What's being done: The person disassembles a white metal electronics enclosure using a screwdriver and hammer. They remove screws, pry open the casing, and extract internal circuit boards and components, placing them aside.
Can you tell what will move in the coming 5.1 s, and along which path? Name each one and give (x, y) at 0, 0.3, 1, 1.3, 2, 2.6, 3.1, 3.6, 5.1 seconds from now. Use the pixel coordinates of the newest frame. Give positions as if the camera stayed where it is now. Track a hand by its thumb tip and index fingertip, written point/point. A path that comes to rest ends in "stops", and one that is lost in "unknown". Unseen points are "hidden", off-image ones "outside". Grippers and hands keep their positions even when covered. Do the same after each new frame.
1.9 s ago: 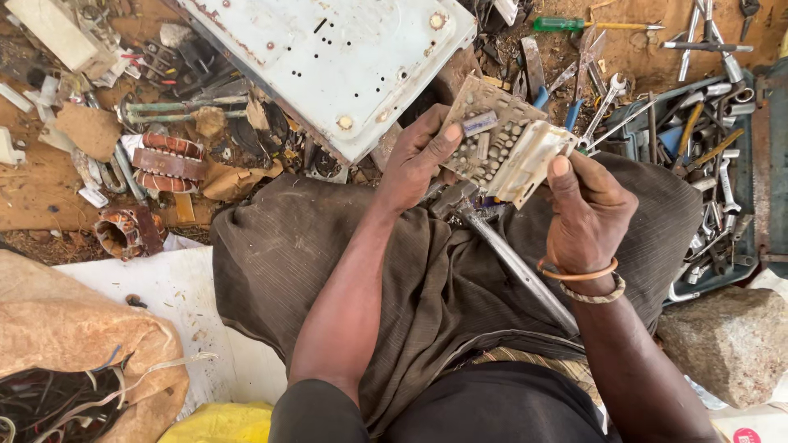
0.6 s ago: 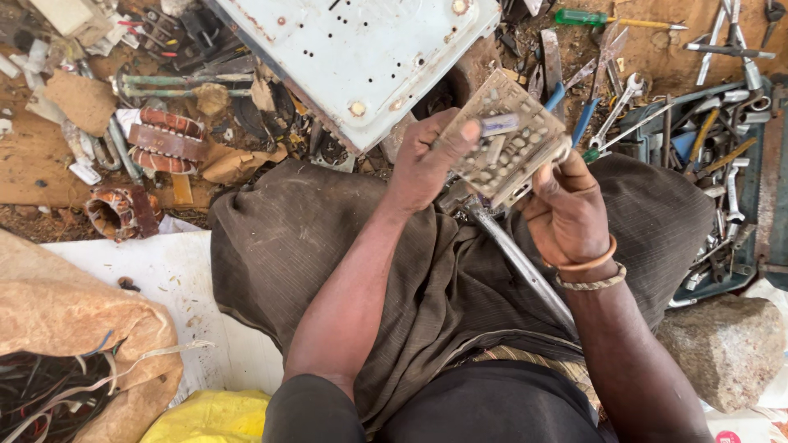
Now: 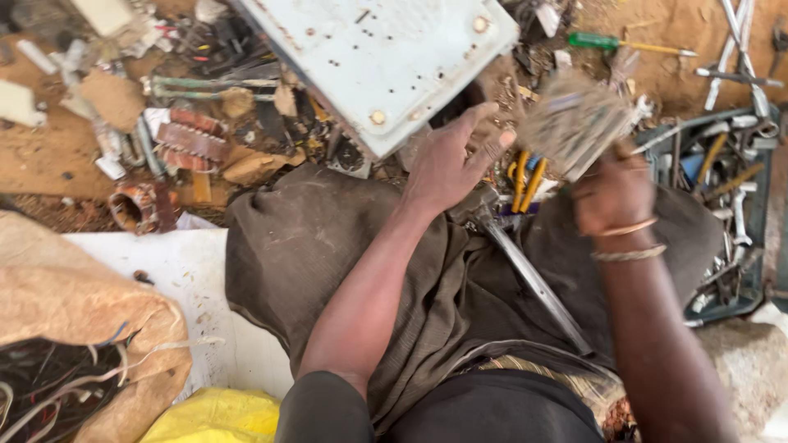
green circuit board with metal heat sink: (576, 126) (632, 109) (587, 81) stops
white rusty metal enclosure: (376, 55) (377, 53) (371, 9) outside outside outside (419, 60) (453, 76) (380, 83)
small green circuit board with red connector: hidden hidden hidden hidden outside outside (447, 127) (477, 144) (469, 134)
left hand: (504, 142)/(496, 112) (321, 69)/(277, 56) (387, 60)/(351, 60) (451, 75)/(417, 38) (355, 50)/(367, 37) (364, 34)/(375, 30) (339, 106)/(321, 73) (377, 83)/(363, 47) (296, 101)/(297, 51)
right hand: (598, 140)/(598, 129) (661, 117)/(668, 113) (429, 108)/(448, 63) (353, 29)/outside outside outside (527, 50)/(530, 5) (466, 197)/(462, 140) (492, 74)/(509, 61)

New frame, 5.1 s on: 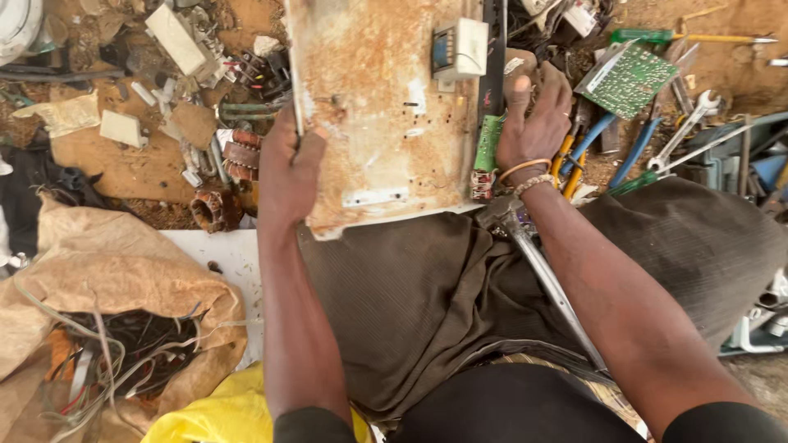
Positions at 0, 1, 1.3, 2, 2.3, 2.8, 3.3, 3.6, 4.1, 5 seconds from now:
white rusty metal enclosure: (394, 105) (391, 93) (393, 84) (404, 84) (410, 77) (417, 76) (414, 78) (416, 84) (414, 82) (420, 80)
small green circuit board with red connector: (489, 144) (495, 144) (502, 147) (523, 109) (535, 112) (541, 111) (536, 126) (529, 132) (518, 134) (494, 116)
left hand: (320, 125)/(321, 83) (314, 133)/(316, 113) (317, 122)/(317, 106) (330, 124)/(327, 111) (345, 129)/(343, 113) (482, 152)/(455, 82) (493, 160)/(473, 86) (496, 159)/(472, 86) (493, 161)/(472, 86) (495, 154)/(475, 93)
right hand: (519, 82)/(543, 65) (540, 78)/(563, 64) (540, 75)/(563, 59) (511, 128)/(529, 108) (523, 132)/(545, 101) (527, 159)/(544, 82) (531, 161)/(563, 120) (523, 163)/(561, 132) (529, 187)/(526, 111) (488, 128)/(521, 108)

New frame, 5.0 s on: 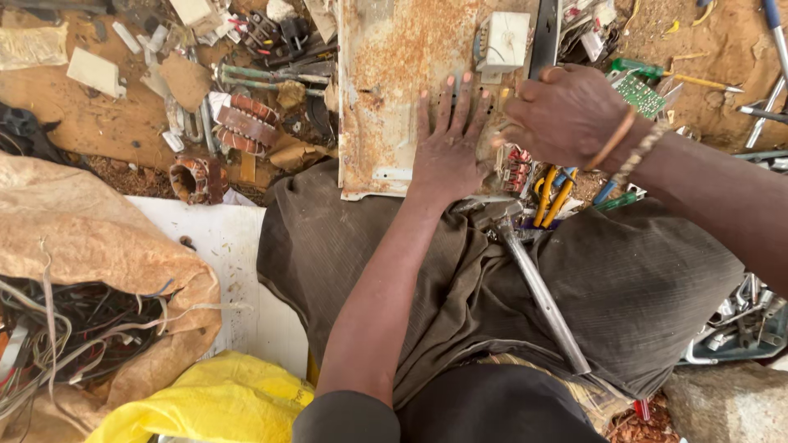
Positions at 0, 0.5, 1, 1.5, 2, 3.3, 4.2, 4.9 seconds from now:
small green circuit board with red connector: (505, 121) (542, 143) (522, 120) (482, 117) (480, 120) (512, 118) (505, 125) (486, 129)
screwdriver with green handle and yellow shaft: (671, 75) (671, 75) (671, 75) (671, 75) (671, 75) (611, 161) (594, 170) (567, 179)
left hand: (498, 158)/(486, 96) (493, 158)/(484, 88) (518, 148)/(488, 98) (466, 114)/(452, 79) (469, 118)/(447, 95) (503, 119)/(495, 106) (484, 106)/(470, 83) (479, 130)/(463, 89)
right hand: (501, 131)/(532, 117) (547, 193)/(584, 131) (551, 222)/(553, 207) (615, 195)/(600, 185) (653, 184)/(645, 174) (631, 179)/(667, 165) (600, 173)/(602, 172) (572, 184)/(581, 183)

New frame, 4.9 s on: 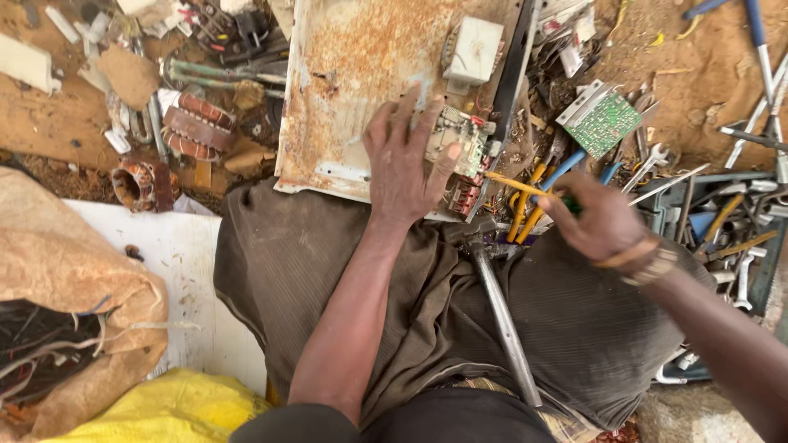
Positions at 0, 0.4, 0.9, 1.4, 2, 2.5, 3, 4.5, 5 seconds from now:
white rusty metal enclosure: (400, 80) (398, 89) (387, 101) (400, 85) (389, 91) (392, 93) (410, 83) (416, 82) (380, 69)
small green circuit board with red connector: (458, 141) (466, 139) (443, 144) (455, 134) (459, 132) (479, 146) stops
screwdriver with green handle and yellow shaft: (544, 194) (534, 159) (429, 117) (548, 168) (553, 208) (540, 178) (511, 161) (506, 117) (597, 171)
left hand: (451, 143)/(436, 97) (451, 146)/(431, 117) (429, 164)/(425, 153) (448, 138)/(423, 112) (451, 143)/(438, 126) (542, 229)/(529, 228) (534, 207)/(523, 217) (532, 203)/(526, 196) (474, 134)/(480, 117)
right hand: (548, 201)/(559, 198) (538, 130)/(567, 152) (324, 43)/(346, 41) (555, 182)/(568, 161) (553, 231)/(561, 217) (546, 192)/(561, 190) (524, 182)/(550, 179) (526, 118)/(539, 104) (598, 191)/(612, 181)

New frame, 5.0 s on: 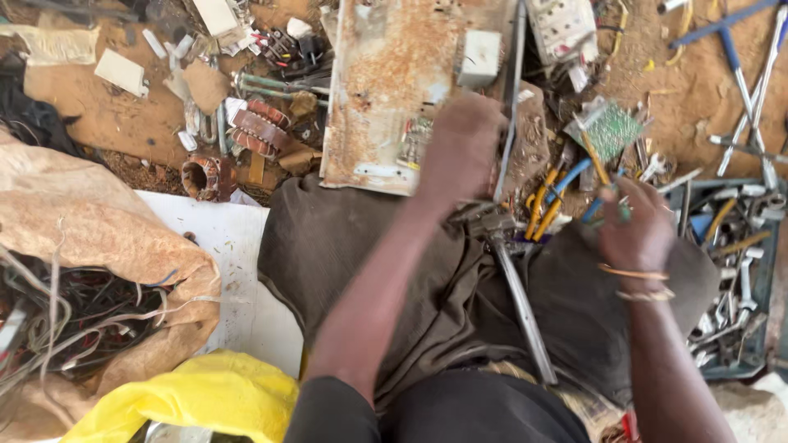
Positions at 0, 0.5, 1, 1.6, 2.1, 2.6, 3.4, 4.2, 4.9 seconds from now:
small green circuit board with red connector: (416, 143) (406, 150) (441, 206) (504, 307) (547, 313) (585, 289) (594, 260) (453, 200) hidden
short grey wire: hidden hidden hidden (445, 210) (482, 256) (514, 296) (33, 300) hidden hidden
left hand: (497, 137)/(502, 122) (443, 177)/(447, 161) (450, 239)/(446, 233) (452, 217)/(451, 216) (311, 124)/(321, 117) (506, 291)/(496, 284) (78, 314)/(84, 317) (379, 302)/(360, 283) (346, 168)/(340, 159)
right hand: (605, 191)/(618, 182) (470, 109)/(507, 66) (485, 147)/(492, 85) (466, 257)/(467, 215) (502, 269)/(511, 254) (521, 244)/(538, 230) (604, 224)/(626, 183) (440, 185)/(426, 152) (507, 233)/(500, 221)

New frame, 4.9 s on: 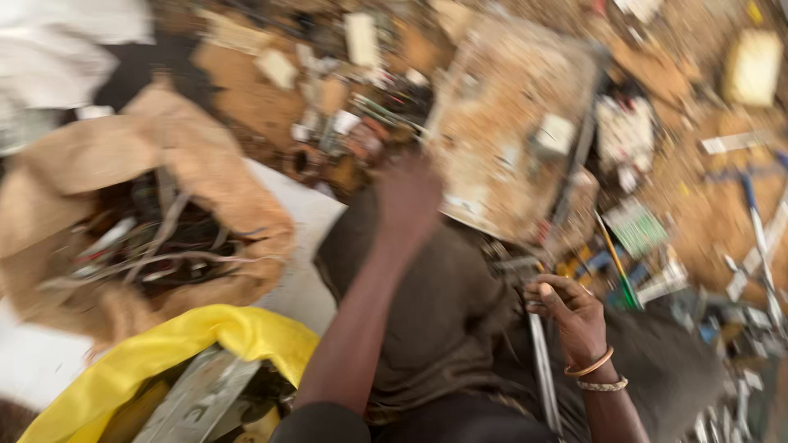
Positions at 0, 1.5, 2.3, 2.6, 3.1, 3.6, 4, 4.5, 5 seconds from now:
white rusty metal enclosure: (515, 133) (507, 214) (493, 215) stops
screwdriver with green handle and yellow shaft: (621, 271) (621, 271) (625, 270) (677, 262) (564, 217) (553, 216) (549, 218) stops
left hand: (423, 192)/(419, 184) (418, 299)/(401, 286) (529, 258)/(520, 235) (494, 235)/(491, 229) (512, 243)/(511, 232) (507, 239)/(505, 237) (511, 234)/(501, 238) (503, 237)/(502, 230) (504, 236)/(500, 238)
right hand: (544, 287)/(537, 276) (510, 307)/(526, 318) (632, 288)/(633, 286) (661, 282)/(664, 282) (534, 239)/(555, 232) (524, 241)/(550, 230) (522, 242)/(547, 227) stops

